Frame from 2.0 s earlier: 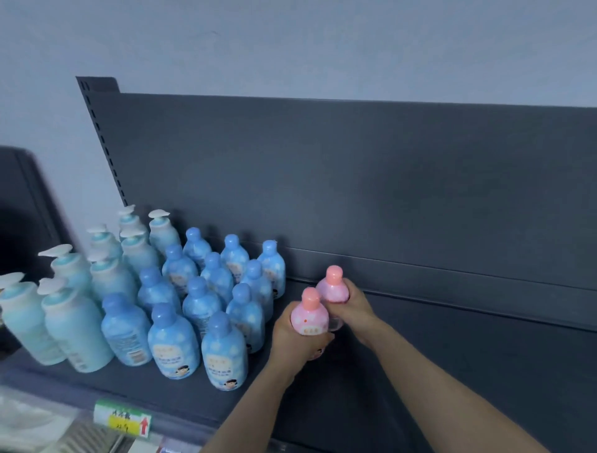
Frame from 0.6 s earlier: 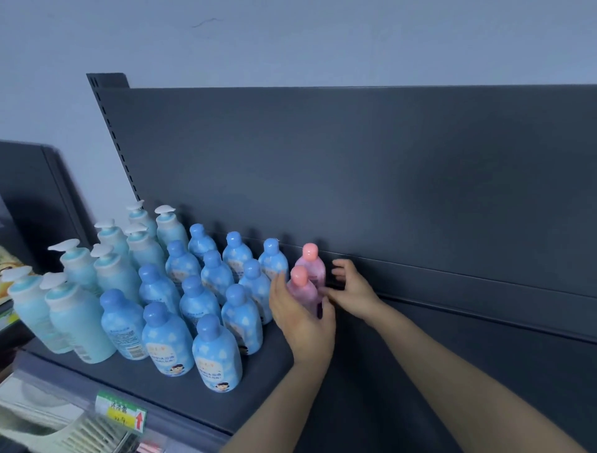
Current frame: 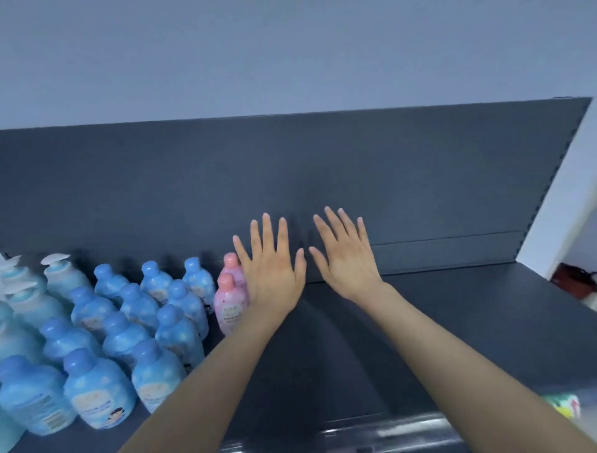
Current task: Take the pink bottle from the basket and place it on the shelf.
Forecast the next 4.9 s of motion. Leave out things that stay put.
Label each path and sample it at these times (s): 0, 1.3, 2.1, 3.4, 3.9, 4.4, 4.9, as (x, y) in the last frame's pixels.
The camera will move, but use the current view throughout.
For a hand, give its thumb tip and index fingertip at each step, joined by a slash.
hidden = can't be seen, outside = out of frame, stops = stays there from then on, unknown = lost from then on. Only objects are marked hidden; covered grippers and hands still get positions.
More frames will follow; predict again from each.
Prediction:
left hand: (297, 251)/(279, 228) outside outside outside outside outside outside
right hand: (313, 244)/(318, 216) outside outside outside outside outside outside

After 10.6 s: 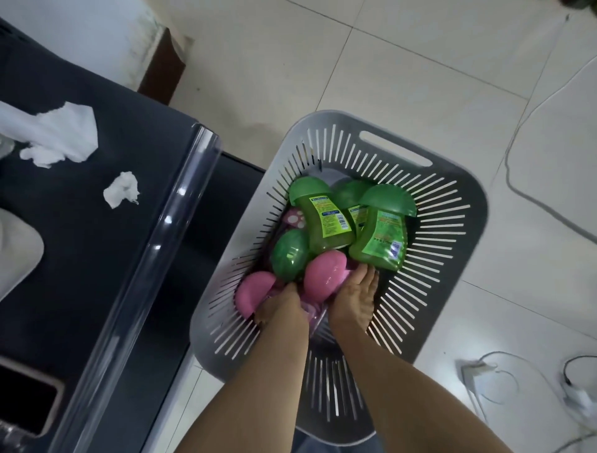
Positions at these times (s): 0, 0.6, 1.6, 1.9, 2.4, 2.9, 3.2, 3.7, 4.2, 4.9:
pink mushroom-shaped bottle: (333, 278) (362, 283) hidden hidden hidden hidden hidden hidden hidden hidden
pink mushroom-shaped bottle: (271, 300) (269, 327) hidden hidden hidden hidden hidden hidden hidden hidden
left hand: (300, 286)/(305, 286) (290, 324)/(281, 315) unknown
right hand: (340, 293)/(368, 258) (347, 310)/(344, 289) unknown

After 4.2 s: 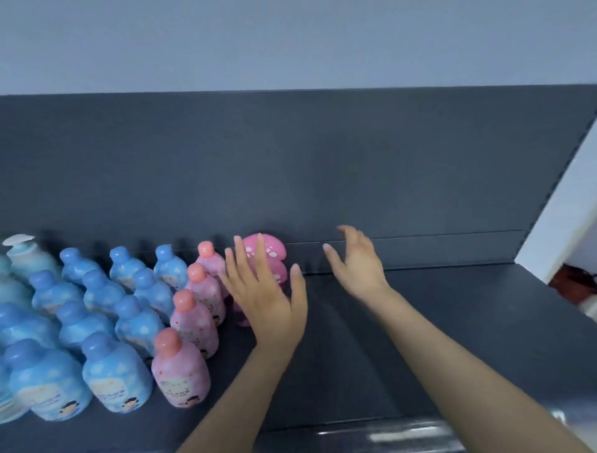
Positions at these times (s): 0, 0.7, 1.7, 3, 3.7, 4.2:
left hand: (290, 263)/(258, 237) (584, 327)/(557, 267) outside outside outside outside
right hand: (326, 244)/(339, 227) outside outside outside outside outside

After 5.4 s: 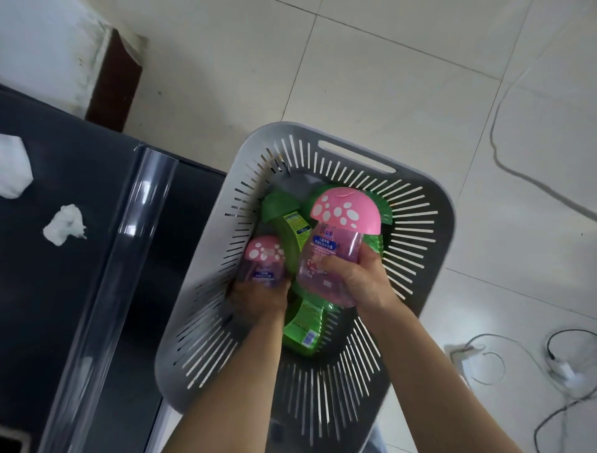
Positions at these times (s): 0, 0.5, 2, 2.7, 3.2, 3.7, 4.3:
pink mushroom-shaped bottle: (263, 268) (255, 305) hidden hidden hidden hidden hidden
left hand: (292, 270)/(242, 288) (289, 310)/(249, 300) unknown

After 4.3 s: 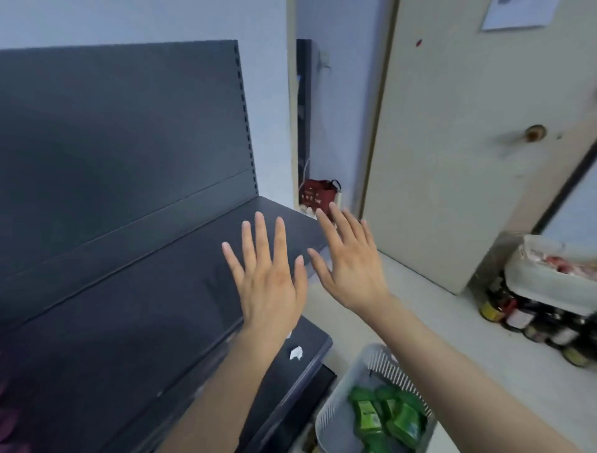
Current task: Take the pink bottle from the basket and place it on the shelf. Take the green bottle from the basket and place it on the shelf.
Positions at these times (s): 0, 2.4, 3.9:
green mushroom-shaped bottle: (375, 444) (367, 447) (251, 331)
green mushroom-shaped bottle: (366, 412) (365, 404) (299, 251)
left hand: (297, 255)/(277, 220) outside (269, 331)/(252, 323)
right hand: (310, 247)/(321, 215) (360, 410)/(372, 407) (300, 279)/(286, 259)

